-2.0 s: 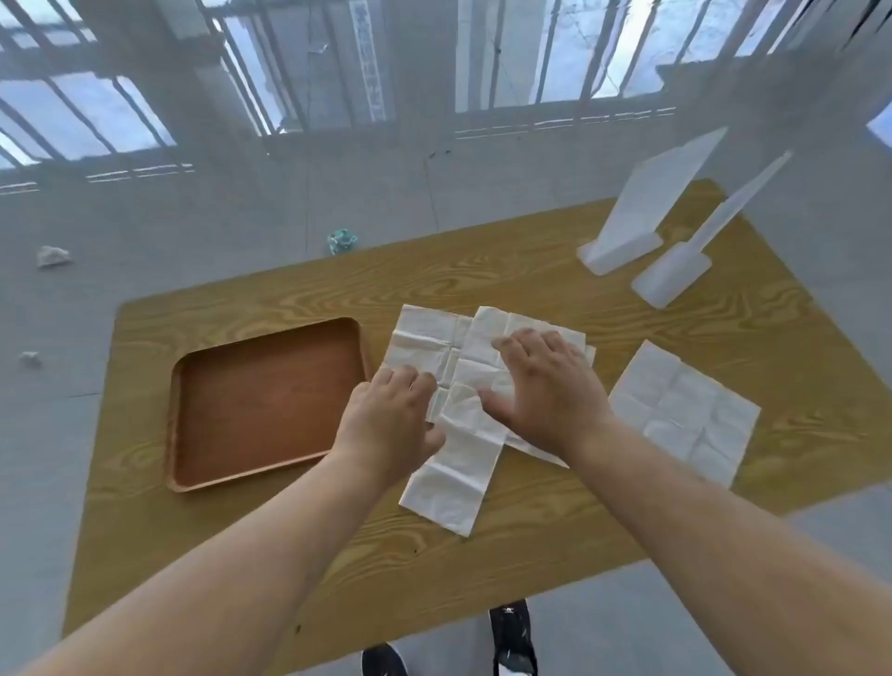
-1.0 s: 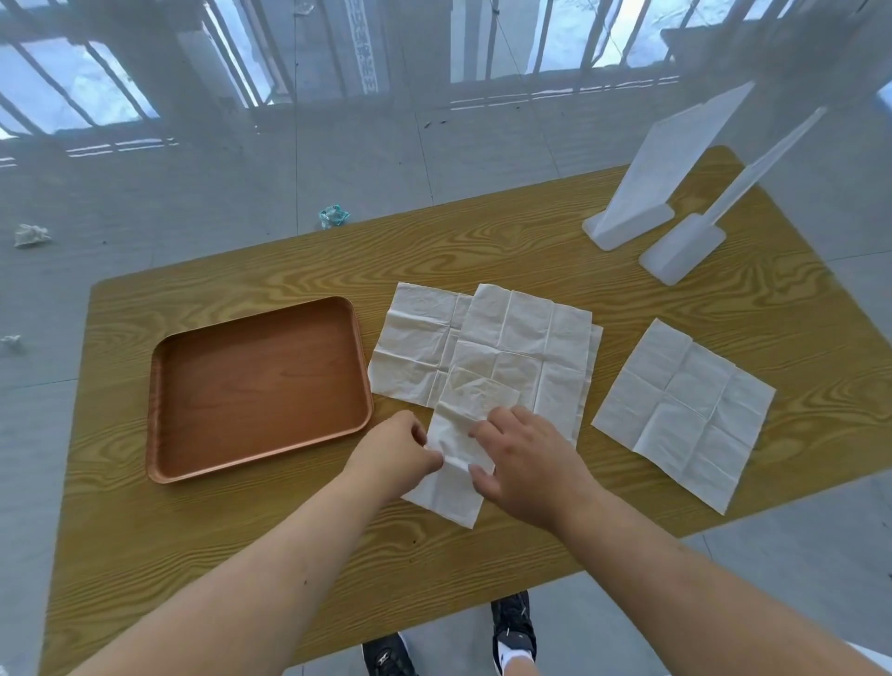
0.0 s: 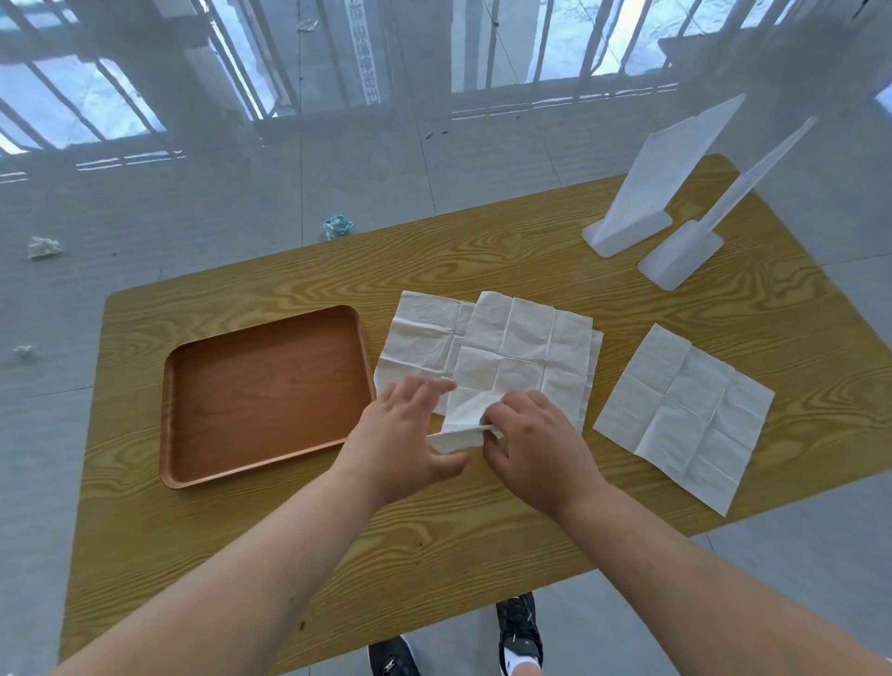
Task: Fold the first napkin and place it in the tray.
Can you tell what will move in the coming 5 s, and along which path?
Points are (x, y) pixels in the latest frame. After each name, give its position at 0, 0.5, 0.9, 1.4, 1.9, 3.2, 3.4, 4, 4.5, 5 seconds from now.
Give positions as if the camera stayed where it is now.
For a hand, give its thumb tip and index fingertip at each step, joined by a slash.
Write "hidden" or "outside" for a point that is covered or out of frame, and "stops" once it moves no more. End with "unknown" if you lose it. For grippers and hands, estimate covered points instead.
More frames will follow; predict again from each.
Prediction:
white paper napkin: (467, 426) (477, 441) (481, 430) (486, 433) (487, 431) (463, 362) (433, 360) (287, 376) (274, 391) (274, 391)
left hand: (469, 454)/(455, 383) (454, 443)/(443, 453) (460, 411)/(437, 398) (479, 425)/(453, 390) (480, 437)/(470, 397) (441, 374)/(438, 363) (403, 358)/(403, 367) (255, 378)/(245, 397) (264, 388)/(230, 366) (463, 408)/(460, 350)
right hand: (487, 432)/(487, 430) (508, 440)/(513, 457) (515, 406)/(520, 403) (508, 433)/(508, 413) (511, 411)/(514, 418) (498, 366)/(493, 368) (468, 364)/(467, 374) (317, 369)/(329, 381) (301, 362)/(324, 365) (493, 393)/(511, 352)

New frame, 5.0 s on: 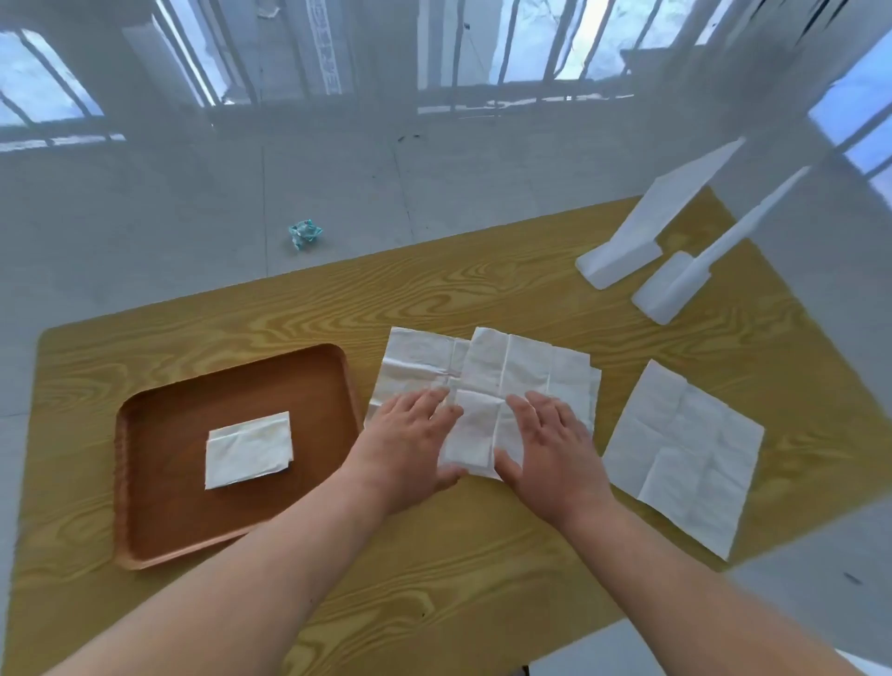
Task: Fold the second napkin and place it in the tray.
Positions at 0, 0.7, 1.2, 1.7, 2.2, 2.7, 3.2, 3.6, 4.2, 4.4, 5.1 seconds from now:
white paper napkin: (516, 394) (523, 405) (516, 418) (518, 396) (523, 397) (525, 396) (511, 397) (494, 404) (503, 410) (500, 435) (509, 427)
left hand: (466, 465)/(460, 398) (481, 443)/(472, 438) (478, 493)/(481, 433) (484, 378)/(467, 377) (488, 403)/(450, 401) (471, 403)/(466, 396) (486, 404)/(483, 400) (474, 416)/(475, 369) (493, 428)/(478, 413) (488, 466)/(477, 450) (481, 443)/(476, 418)
right hand: (497, 447)/(513, 398) (527, 482)/(533, 439) (548, 472)/(538, 469) (580, 393)/(582, 391) (549, 454)/(536, 416) (549, 445)/(537, 408) (520, 433)/(521, 409) (533, 413)/(524, 401) (531, 397)/(518, 400) (526, 423)/(521, 415) (539, 506)/(512, 424)

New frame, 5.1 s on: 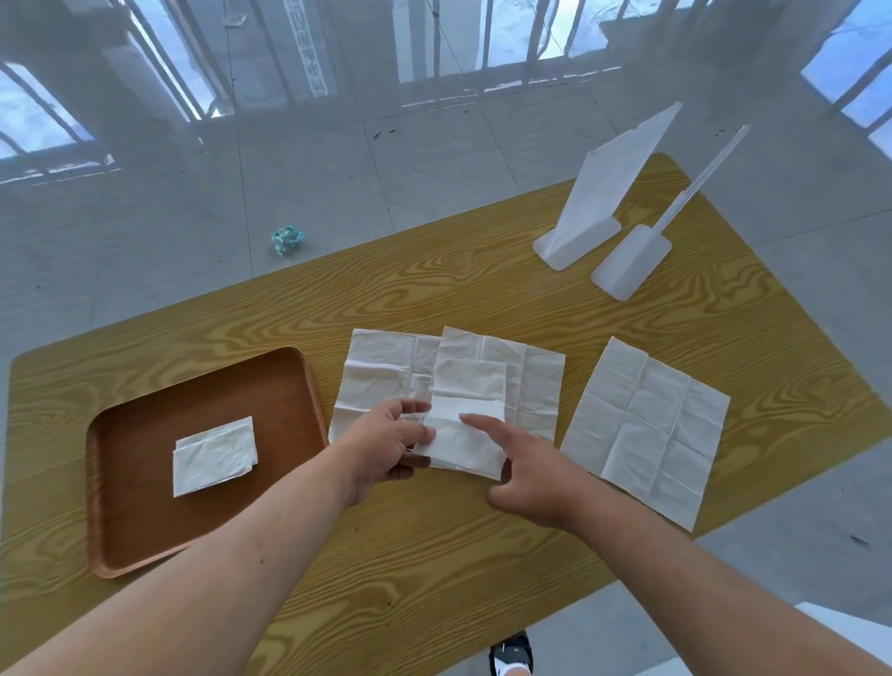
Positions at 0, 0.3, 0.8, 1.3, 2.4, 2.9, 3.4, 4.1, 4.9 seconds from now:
white paper napkin: (466, 415) (466, 419) (470, 408) (469, 404) (459, 395) (464, 396) (472, 386) (348, 407) (242, 451)
left hand: (435, 433)/(431, 409) (426, 444)/(434, 426) (448, 423)/(427, 423) (470, 446)/(465, 420) (451, 397)/(413, 383) (455, 390)/(432, 378) (458, 392)/(458, 375) (313, 403)/(297, 395) (180, 449)/(168, 472)
right hand: (489, 490)/(459, 411) (493, 454)/(474, 449) (503, 415)/(505, 425) (498, 445)/(491, 432) (487, 405)/(481, 399) (486, 416)/(476, 402) (485, 373)/(484, 387) (354, 409)/(339, 401) (241, 447)/(248, 459)

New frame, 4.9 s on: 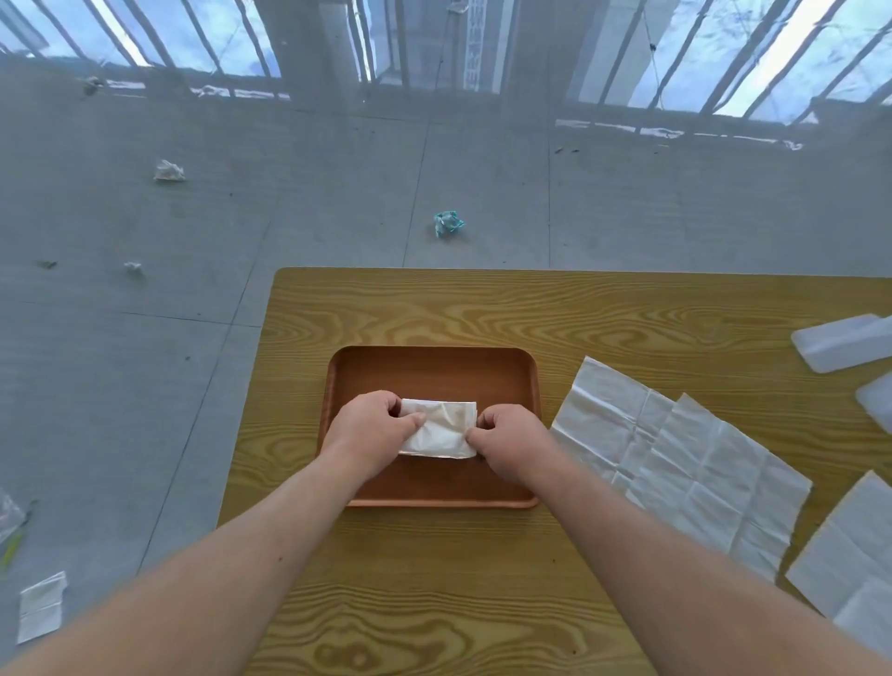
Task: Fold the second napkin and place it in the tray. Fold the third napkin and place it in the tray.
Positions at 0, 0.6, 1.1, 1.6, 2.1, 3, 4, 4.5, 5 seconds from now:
white paper napkin: (438, 428) (435, 429) (409, 425) stops
white paper napkin: (715, 488) (715, 488) (715, 488) (715, 488) (735, 504) (737, 512) (742, 508) (728, 508) (727, 508)
left hand: (419, 414)/(401, 430) (412, 412)/(389, 428) (522, 458)/(511, 404) (670, 490)/(638, 461) (698, 478)/(664, 469) (697, 481)/(660, 462) (751, 467)/(699, 476) (703, 484)/(682, 479) (701, 487)/(688, 479)
right hand: (474, 435)/(479, 449) (464, 431)/(475, 449) (572, 467)/(585, 439) (725, 531)/(721, 506) (760, 536)/(746, 510) (784, 551)/(763, 520) (794, 552)/(773, 524) (778, 565)/(746, 523) (775, 567)/(745, 527)

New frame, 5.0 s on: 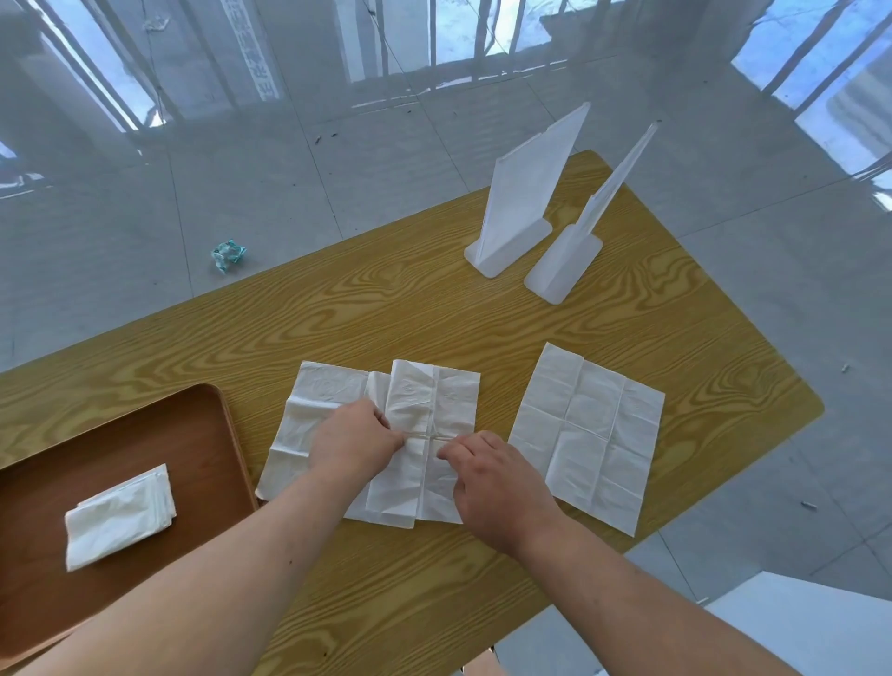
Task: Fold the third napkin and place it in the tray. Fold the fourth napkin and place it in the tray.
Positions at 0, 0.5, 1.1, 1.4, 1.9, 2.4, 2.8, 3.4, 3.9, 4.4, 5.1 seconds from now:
white paper napkin: (425, 440) (426, 441) (424, 438) (446, 433) (450, 436) (448, 434) (452, 436) (430, 419) (363, 443) (168, 490) (111, 520)
left hand: (401, 432)/(384, 432) (416, 435)/(378, 421) (392, 428)/(383, 425) (462, 407)/(443, 423) (441, 450)/(409, 448) (439, 440)/(421, 431) (450, 430)/(441, 438) (432, 427)/(419, 418) (338, 434)/(342, 435) (140, 493)/(140, 506) (112, 517)/(58, 480)
right hand: (463, 474)/(439, 450) (438, 492)/(440, 432) (451, 483)/(448, 431) (487, 469)/(474, 437) (473, 493)/(459, 469) (472, 485)/(454, 466) (474, 475)/(465, 444) (438, 415)/(435, 409) (399, 438)/(394, 450) (216, 485)/(211, 493) (163, 489)/(188, 466)

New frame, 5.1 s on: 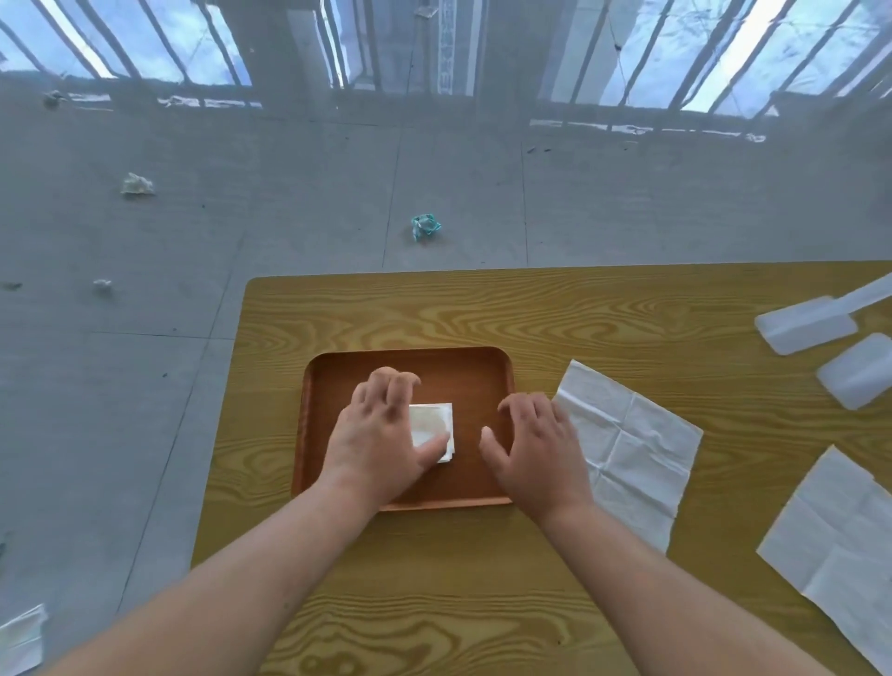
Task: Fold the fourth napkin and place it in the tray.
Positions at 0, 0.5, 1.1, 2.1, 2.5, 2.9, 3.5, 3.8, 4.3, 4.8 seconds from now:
white paper napkin: (623, 456) (623, 456) (648, 467) (653, 449) (650, 447) (646, 442) (649, 454) (652, 466) (651, 452) (639, 446)
left hand: (445, 436)/(413, 387) (587, 502)/(584, 468) (635, 505)/(605, 494) (615, 482)/(616, 444) (616, 445)/(599, 443) (618, 501)/(606, 471) (637, 519)/(638, 461) (627, 472)/(611, 470) (624, 443)/(608, 444) (615, 455)/(591, 442)
right hand: (486, 432)/(502, 420) (642, 524)/(635, 488) (654, 564)/(653, 501) (684, 509)/(691, 466) (702, 471)/(701, 467) (664, 510)/(654, 474) (679, 493)/(678, 498) (679, 500)/(666, 477) (691, 468)/(682, 466) (670, 500)/(656, 468)

